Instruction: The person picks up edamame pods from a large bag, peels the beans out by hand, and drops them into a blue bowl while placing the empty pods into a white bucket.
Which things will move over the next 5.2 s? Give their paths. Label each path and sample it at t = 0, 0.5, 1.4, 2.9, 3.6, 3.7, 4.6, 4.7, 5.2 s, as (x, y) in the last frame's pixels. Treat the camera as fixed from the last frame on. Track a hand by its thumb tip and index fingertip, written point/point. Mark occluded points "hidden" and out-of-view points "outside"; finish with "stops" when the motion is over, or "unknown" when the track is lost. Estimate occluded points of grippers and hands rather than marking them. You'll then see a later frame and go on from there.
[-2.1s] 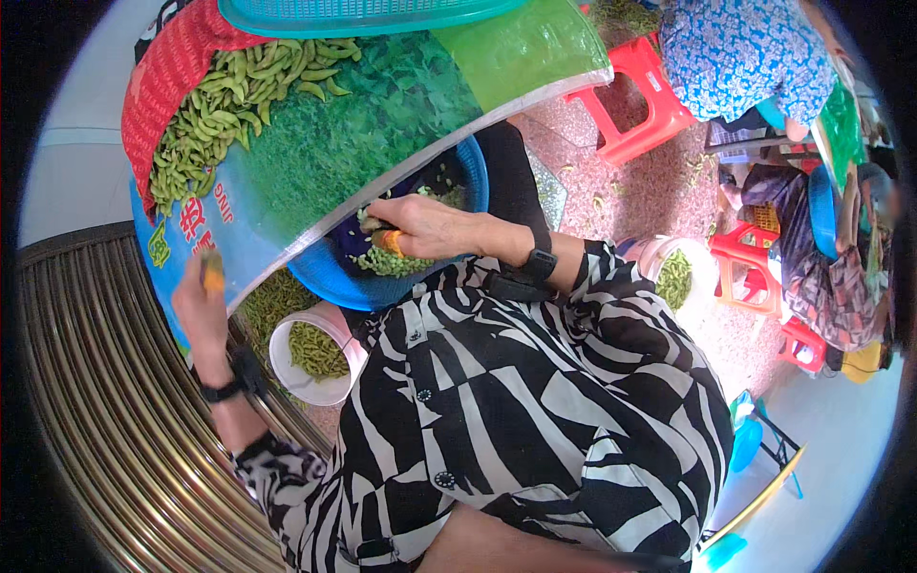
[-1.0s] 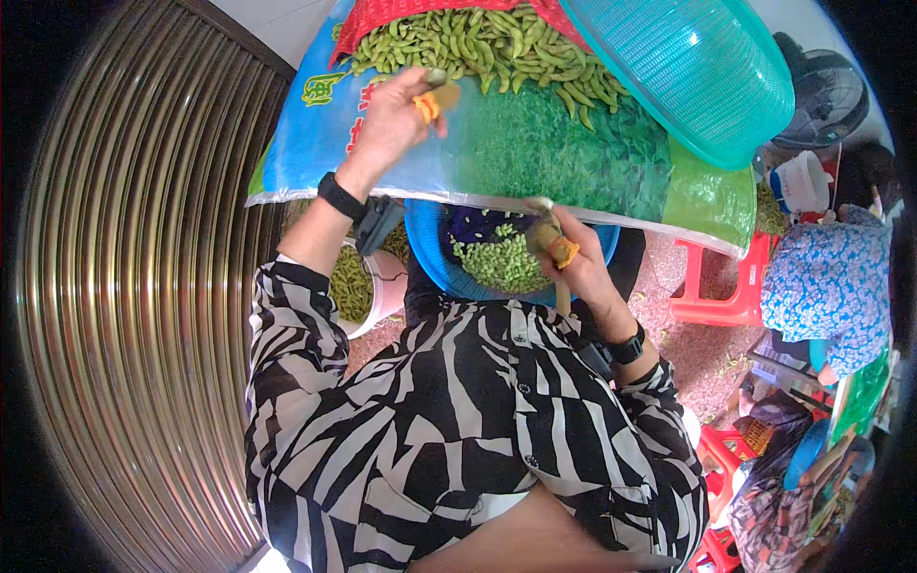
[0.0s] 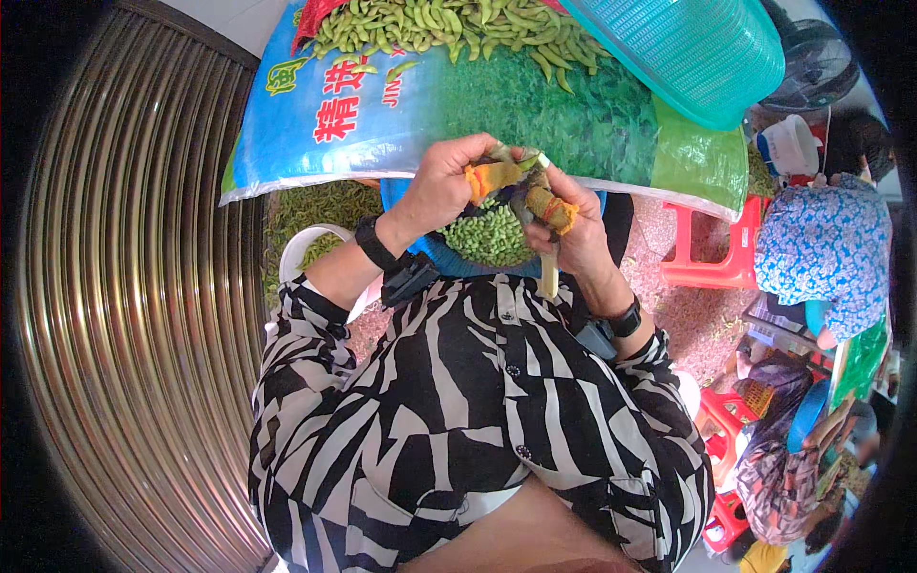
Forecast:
small knife with cream handle: (549, 266) (558, 275) (557, 279) (564, 257) (580, 262) (579, 266) (560, 265) stops
green edamame pod: (527, 162) (529, 174) (540, 164) (344, 162) hidden hidden hidden hidden hidden
green edamame pod: hidden hidden hidden hidden hidden hidden (364, 97) (302, 89) (502, 172)
left hand: (509, 174)/(514, 173) (497, 156)/(514, 168) (514, 167)/(525, 164) (329, 150)/(338, 135) (294, 49)/(292, 49) (302, 42)/(299, 41) (329, 77)/(322, 60) (274, 77)/(264, 62) (483, 186)/(488, 178)
right hand: (537, 192)/(517, 155) (560, 178)/(524, 171) (559, 175)/(519, 172) (554, 197)/(537, 176) (578, 196)/(561, 174) (579, 191)/(560, 172) (549, 191)/(527, 165) (558, 194)/(538, 169) (549, 196)/(527, 169)

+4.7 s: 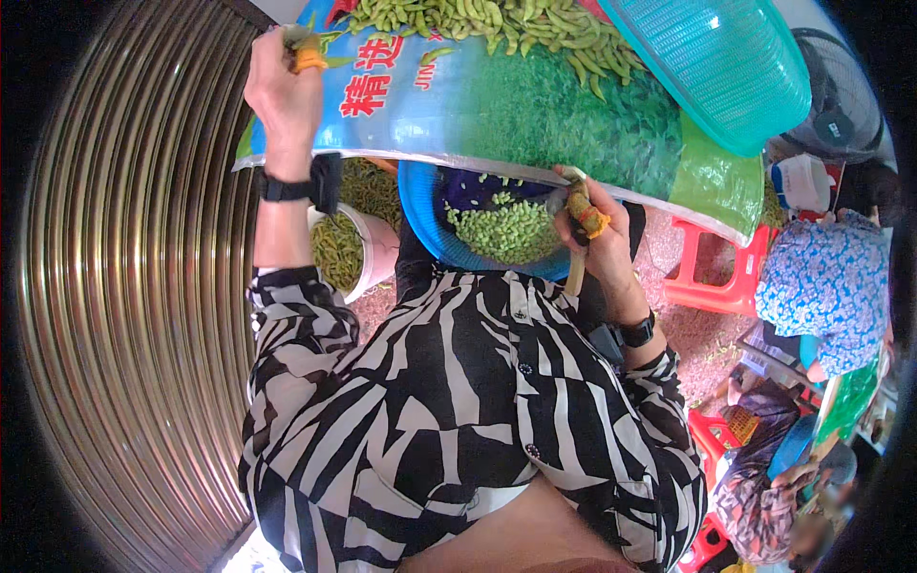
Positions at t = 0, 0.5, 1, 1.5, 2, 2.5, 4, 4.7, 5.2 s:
small knife with cream handle: (576, 268) (571, 271) (567, 281) (570, 282) (579, 293) (578, 296) (579, 286) (579, 281) (572, 281)
green edamame pod: (334, 62) (526, 168) (552, 187) (557, 192) (564, 201) (563, 196) (561, 206) hidden hidden
green edamame pod: (436, 53) (436, 53) (436, 53) (436, 53) (436, 53) (436, 53) (436, 53) (436, 53) (471, 71)
left hand: (307, 46)/(299, 29) (506, 180)/(512, 173) (538, 192)/(543, 179) (546, 201)/(547, 189) (547, 207)/(546, 196) (555, 205)/(554, 192) (547, 214)/(558, 195) (362, 169)/(366, 154) (452, 81)/(455, 67)
right hand: (578, 197)/(560, 170) (569, 198)/(550, 168) (568, 210)/(552, 173) (574, 211)/(555, 179) (587, 207)/(556, 194) (588, 198)/(553, 185) (577, 217)/(560, 196) (574, 211)/(556, 184) (580, 208)/(553, 185)

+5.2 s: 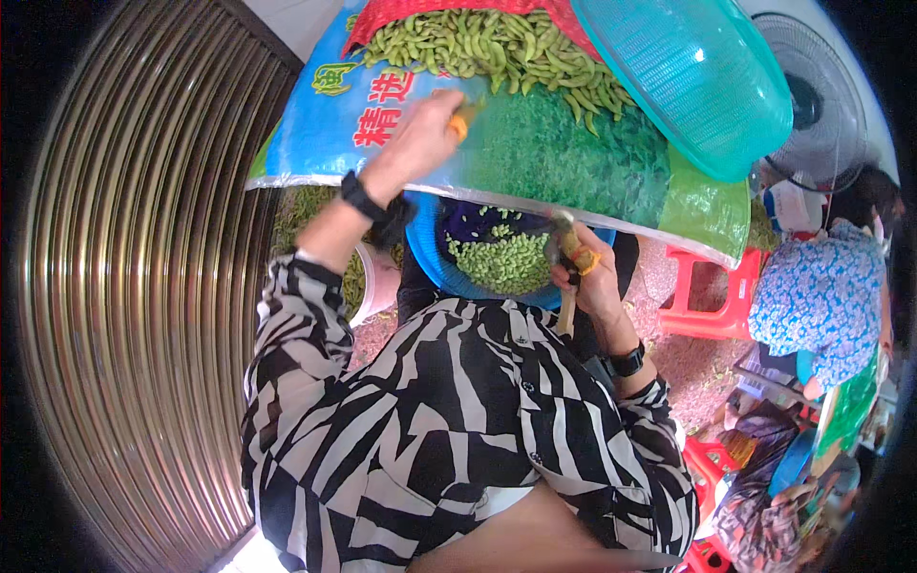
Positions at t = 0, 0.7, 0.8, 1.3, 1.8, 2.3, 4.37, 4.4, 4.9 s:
small knife with cream handle: (567, 305) (564, 305) (564, 306) (565, 303) (571, 316) (566, 312) (581, 300) stops
green edamame pod: (474, 107) (556, 210) (557, 210) (558, 211) (554, 222) (563, 212) (556, 239) stops
left hand: (456, 117)/(459, 103) (529, 214)/(540, 221) (532, 213)/(541, 218) (527, 207)/(541, 211) (539, 227)/(552, 214) (535, 217)/(545, 219) (537, 244)/(552, 234) stops
right hand: (574, 236)/(549, 215) (571, 235)/(550, 198) (571, 238)/(551, 200) (567, 229)/(550, 202) (579, 220)/(551, 210) (579, 218)/(553, 205) (561, 246)/(553, 237) (562, 247)/(554, 238) (581, 239)/(576, 237)

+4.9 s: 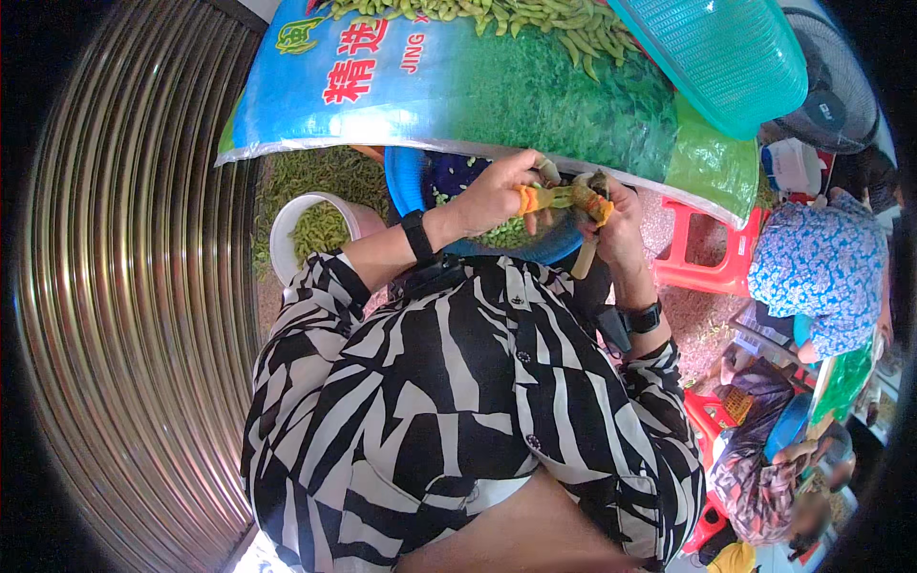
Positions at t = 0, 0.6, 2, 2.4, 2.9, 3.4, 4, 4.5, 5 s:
small knife with cream handle: (586, 255) (579, 256) (581, 254) (579, 251) (549, 262) (539, 266) (561, 247) (576, 254) (580, 264)
green edamame pod: (562, 193) (551, 208) (534, 204) hidden hidden hidden hidden hidden hidden
green edamame pod: hidden hidden hidden hidden hidden hidden (550, 133) (558, 138) (559, 156)
left hand: (533, 198)/(552, 185) (542, 213)/(547, 191) (533, 218)/(538, 195) (363, 207)/(365, 199) (334, 22)/(331, 19) (363, 42)/(361, 28) (537, 134)/(540, 121) (538, 147)/(546, 146) (535, 143)/(548, 152)
right hand: (582, 193)/(577, 191) (563, 204)/(556, 204) (557, 195)/(551, 196) (558, 191)/(546, 186) (561, 182)/(541, 178) (535, 192)/(513, 182) (565, 160)/(541, 122) (576, 171)/(553, 130) (586, 165)/(550, 149)

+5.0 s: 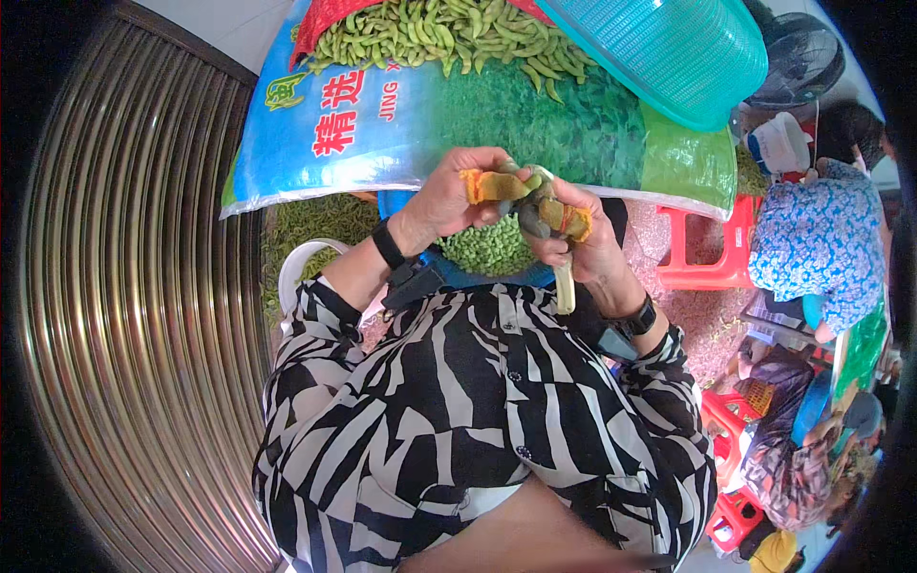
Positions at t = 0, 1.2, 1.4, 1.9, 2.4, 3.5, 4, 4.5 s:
green edamame pod: (532, 182) (534, 188) (532, 193) (510, 207) (502, 201) hidden hidden hidden
left hand: (507, 173)/(521, 180) (504, 199)/(518, 186) (503, 216)/(518, 199) (492, 229)/(508, 212) (483, 225)/(500, 213) (387, 156)/(397, 146) (345, 62)/(353, 42) (419, 47)/(422, 27)
right hand: (558, 186)/(523, 177) (538, 198)/(543, 169) (540, 208)/(546, 179) (514, 222)/(522, 201) (514, 227)/(523, 211) (516, 239)/(514, 224) (531, 237)/(532, 226) (532, 219)/(523, 205)

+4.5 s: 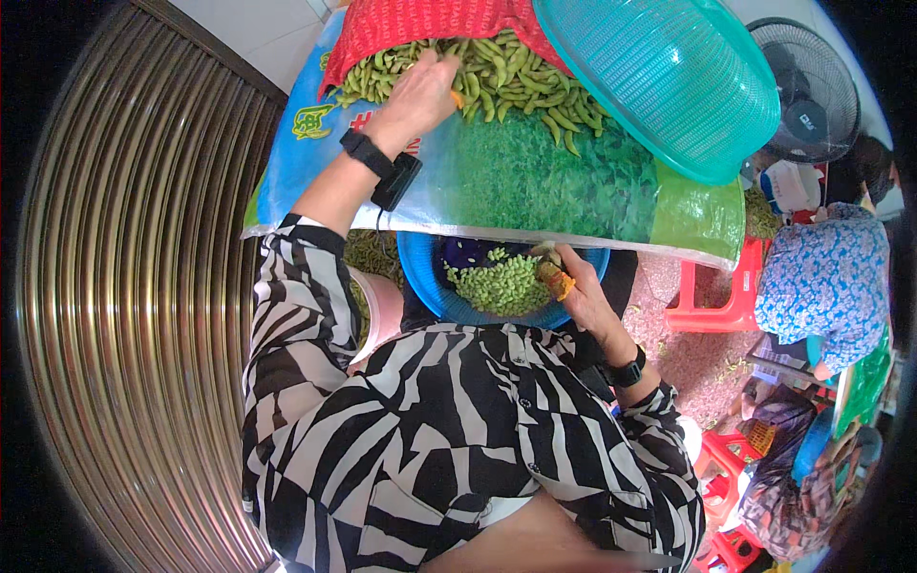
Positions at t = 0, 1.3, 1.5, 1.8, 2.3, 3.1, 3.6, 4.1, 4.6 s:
small knife with cream handle: hidden (558, 329) (560, 327) (562, 322) (573, 337) (565, 329) (576, 308) (567, 305) (563, 310)
green edamame pod: hidden (545, 226) (546, 229) (542, 225) (540, 243) (548, 238) (537, 240) (542, 246) hidden
left hand: (445, 89)/(449, 69) (526, 230)/(537, 226) (524, 231)/(537, 224) (528, 232)/(540, 228) (530, 247)/(532, 238) (523, 223)/(546, 229) (524, 249)/(535, 246) (524, 253)/(524, 256) (357, 180)/(361, 163)
right hand: (545, 268)/(537, 253) (560, 256)/(542, 212) (555, 260)/(543, 216) (556, 258)/(545, 218) (579, 238)/(547, 226) (573, 241)/(548, 221) (561, 263)/(554, 243) (547, 263)/(547, 239) (556, 292)/(537, 265)

